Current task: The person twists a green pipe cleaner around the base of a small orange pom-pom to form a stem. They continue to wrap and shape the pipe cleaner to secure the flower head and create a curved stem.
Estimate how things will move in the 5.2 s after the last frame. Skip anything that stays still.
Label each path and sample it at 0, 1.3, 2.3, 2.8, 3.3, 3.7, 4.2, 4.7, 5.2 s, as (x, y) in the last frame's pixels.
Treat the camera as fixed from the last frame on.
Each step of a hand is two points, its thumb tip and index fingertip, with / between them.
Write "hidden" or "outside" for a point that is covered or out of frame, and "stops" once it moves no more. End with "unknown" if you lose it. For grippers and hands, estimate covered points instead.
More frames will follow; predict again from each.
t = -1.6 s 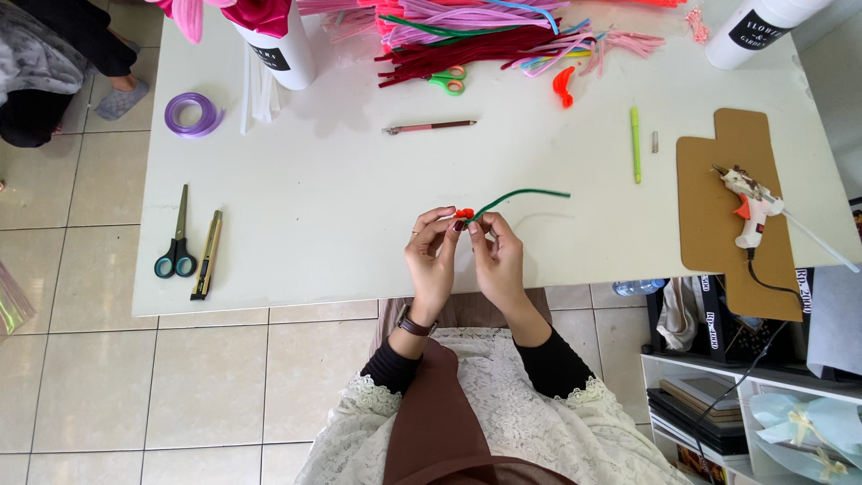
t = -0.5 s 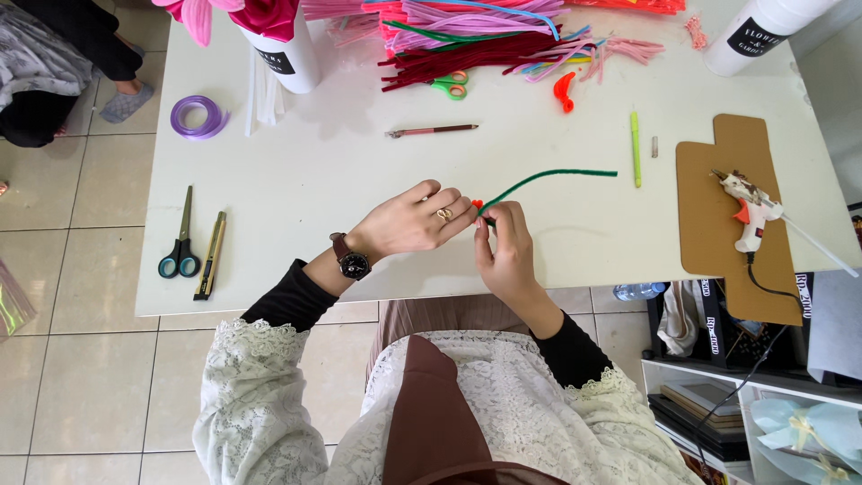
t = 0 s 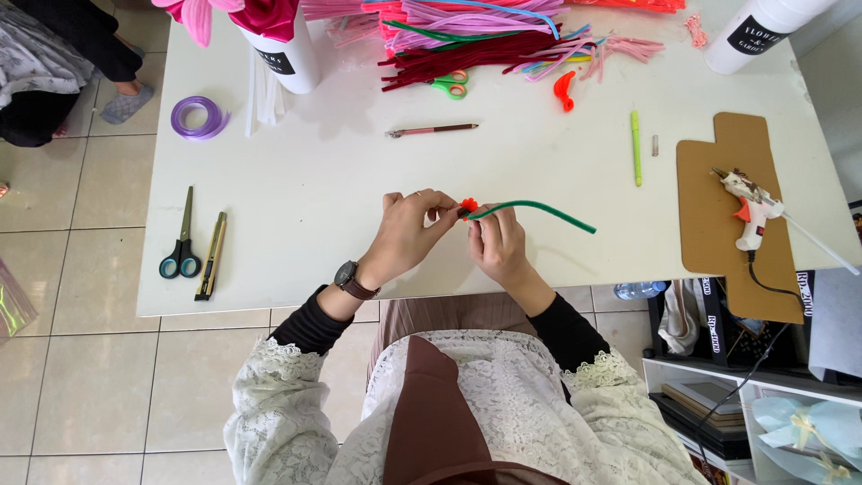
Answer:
orange pipe cleaner flower with green stem: (470, 212) (481, 222) (489, 215) (484, 225) (480, 241) (477, 244) (476, 238) (475, 245) (475, 250)
left hand: (457, 212)/(456, 218) (470, 220)/(470, 222) (459, 218)/(470, 201) (469, 227)/(481, 215) (469, 242)/(477, 225) (469, 248)/(474, 233) (467, 226)/(477, 223) (466, 247)/(478, 227) (465, 252)/(473, 239)
right hand: (473, 220)/(473, 216) (482, 229)/(482, 225) (499, 221)/(498, 221) (492, 231)/(493, 231) (490, 246)/(483, 243) (485, 249)/(476, 246) (487, 242)/(482, 240) (487, 247)/(482, 247) (483, 253)/(478, 253)

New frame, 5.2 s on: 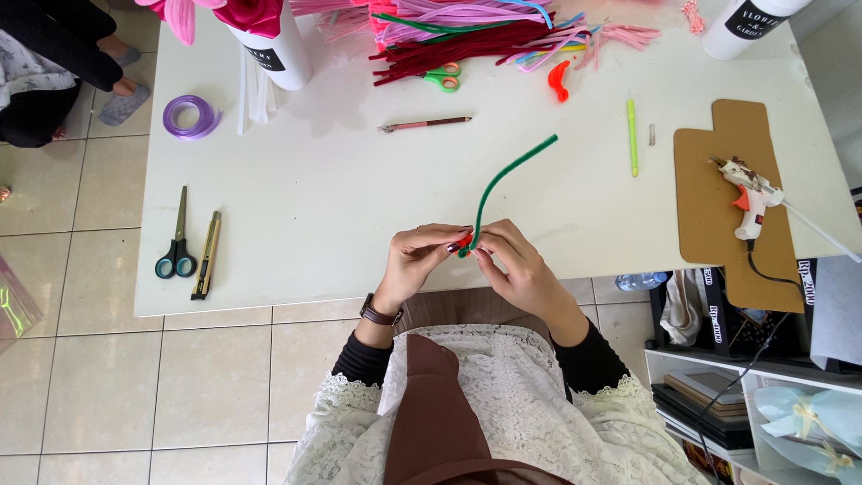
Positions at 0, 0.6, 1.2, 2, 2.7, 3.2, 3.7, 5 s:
orange pipe cleaner flower with green stem: (467, 244) (467, 228) (468, 224) (463, 220) (466, 228) (467, 231) (471, 230) (470, 239)
left hand: (458, 246)/(466, 233) (462, 240)/(463, 215) (466, 233)/(459, 222) (463, 232)/(457, 220) (466, 240)/(458, 226) (464, 243)/(456, 231) (471, 244)/(464, 229) (455, 231)/(476, 220)
right hand: (475, 247)/(469, 247) (477, 235)/(473, 235) (476, 234)/(483, 226) (475, 236)/(467, 238) (479, 242)/(479, 236) (483, 233)/(482, 237) (480, 236)/(488, 227) (483, 242)/(482, 243)

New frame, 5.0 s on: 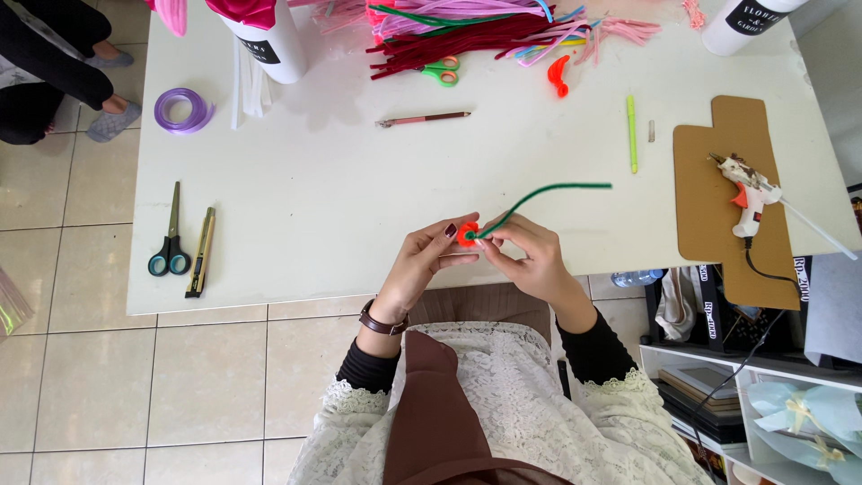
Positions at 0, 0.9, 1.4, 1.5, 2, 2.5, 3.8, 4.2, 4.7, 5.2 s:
orange pipe cleaner flower with green stem: (470, 236) (472, 227) (471, 236) (471, 233) (472, 223) (471, 244) (483, 234) (489, 243) (494, 260) (499, 253)
left hand: (456, 228)/(476, 216) (470, 239)/(468, 214) (473, 249)/(472, 219) (473, 246)/(472, 219) (468, 240)/(471, 216) (458, 235)/(472, 226) (476, 244)/(487, 225) (480, 253)/(486, 223) (483, 270)/(483, 253) (496, 265)/(484, 249)
right hand: (484, 239)/(483, 241) (481, 233)/(480, 235) (484, 244)/(482, 245) (480, 245)/(478, 243) (477, 230)/(479, 229) (484, 245)/(484, 243) (488, 231)/(478, 226) (492, 243)/(491, 236) (492, 256)/(495, 252) (492, 255)/(492, 247)

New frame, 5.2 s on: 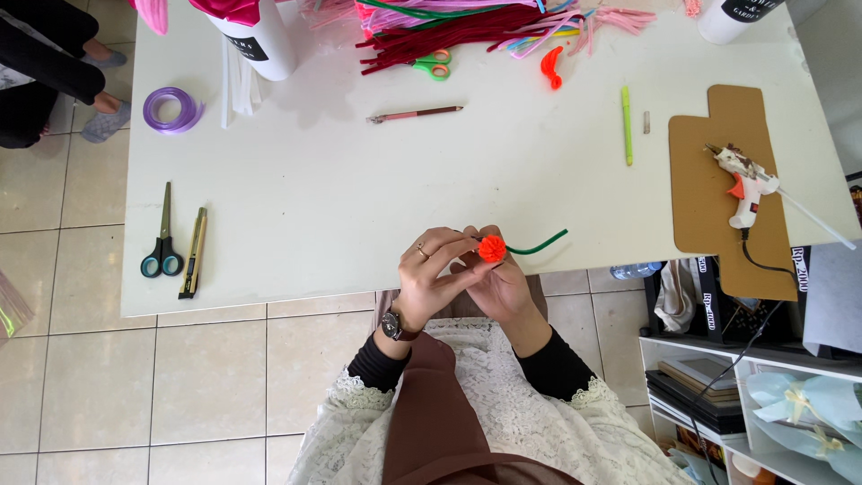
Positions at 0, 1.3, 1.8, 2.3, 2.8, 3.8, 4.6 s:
orange pipe cleaner flower with green stem: (493, 249) (484, 280) (490, 285) (482, 261) (479, 237) (475, 245) (476, 236)
left hand: (489, 261)/(477, 246) (478, 294)/(481, 271) (479, 292)/(479, 277) (473, 268)/(468, 262) (475, 248)/(468, 232) (472, 258)/(468, 236) (473, 261)/(469, 228)
right hand: (487, 251)/(486, 243) (491, 291)/(491, 274) (490, 295)/(494, 277) (485, 267)/(488, 258) (484, 242)/(486, 230) (482, 243)/(480, 236) (491, 239)/(492, 232)

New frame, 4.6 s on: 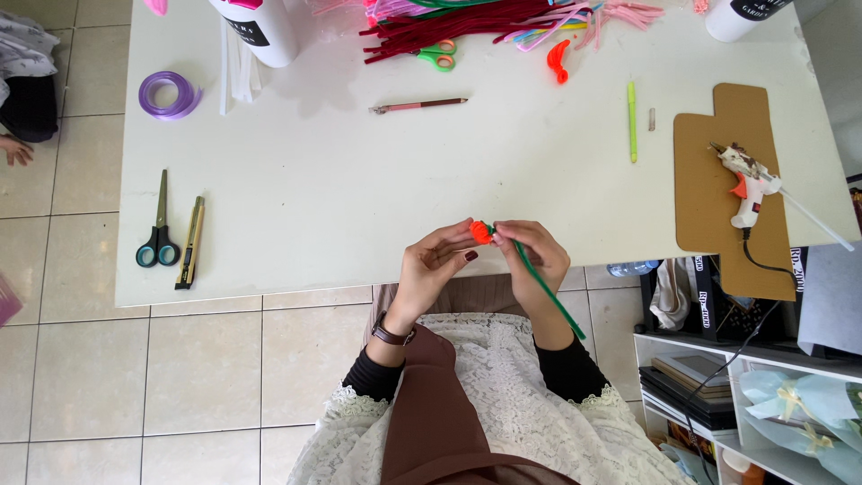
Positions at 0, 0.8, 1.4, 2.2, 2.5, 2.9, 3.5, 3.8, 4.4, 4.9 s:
orange pipe cleaner flower with green stem: (482, 232) (462, 228) (453, 229) (453, 209) (478, 188) (456, 175) (430, 165) (445, 183) (461, 238) (448, 201)
left hand: (478, 256)/(474, 222) (454, 245)/(466, 225) (445, 237)/(445, 220) (466, 218)/(467, 212) (459, 192)/(466, 184) (440, 169)/(453, 169) (446, 170)/(451, 173) (455, 193)/(456, 163) (459, 228)/(464, 223) (434, 216)/(431, 219)
right hand: (497, 235)/(498, 227) (456, 263)/(459, 261) (460, 260)/(458, 262) (464, 229)/(459, 226) (462, 202)/(456, 202) (451, 198)/(449, 203) (466, 215)/(469, 189) (462, 198)/(461, 195) (463, 222)/(458, 220) (438, 253)/(432, 236)

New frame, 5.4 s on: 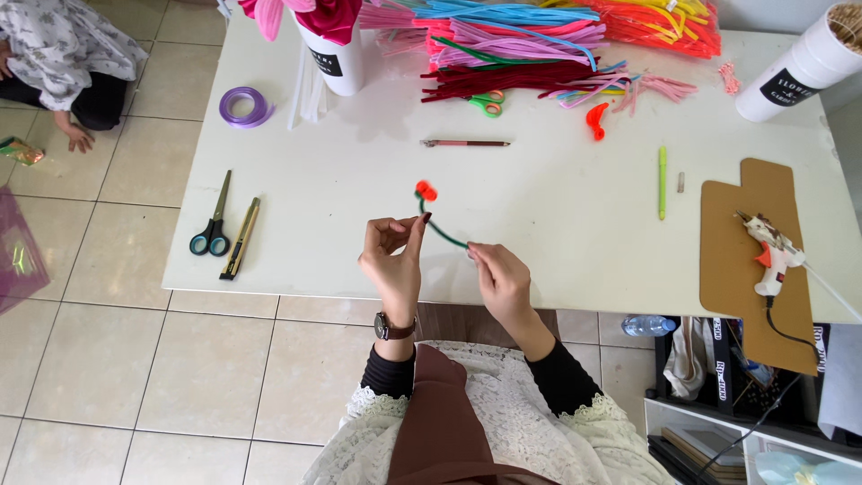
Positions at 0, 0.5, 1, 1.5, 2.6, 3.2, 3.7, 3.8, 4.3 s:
orange pipe cleaner flower with green stem: (424, 194) (369, 172) (259, 173) (298, 258) (366, 179) (490, 245) (512, 261) (512, 259) (499, 248)
left hand: (424, 218)/(404, 232) (421, 248)/(427, 260) (438, 270)/(431, 277) (430, 276)/(427, 279) (391, 218)/(402, 201) (494, 254)/(506, 265) (502, 264)/(517, 255) (502, 261)/(518, 252) (505, 257)/(518, 256)
right hand: (476, 252)/(467, 247) (427, 175)/(419, 178) (364, 178)/(354, 176) (379, 200)/(374, 198) (407, 232)/(407, 229) (518, 260)/(506, 253) (500, 265)/(521, 244) (504, 260)/(519, 246) (482, 261)/(524, 218)

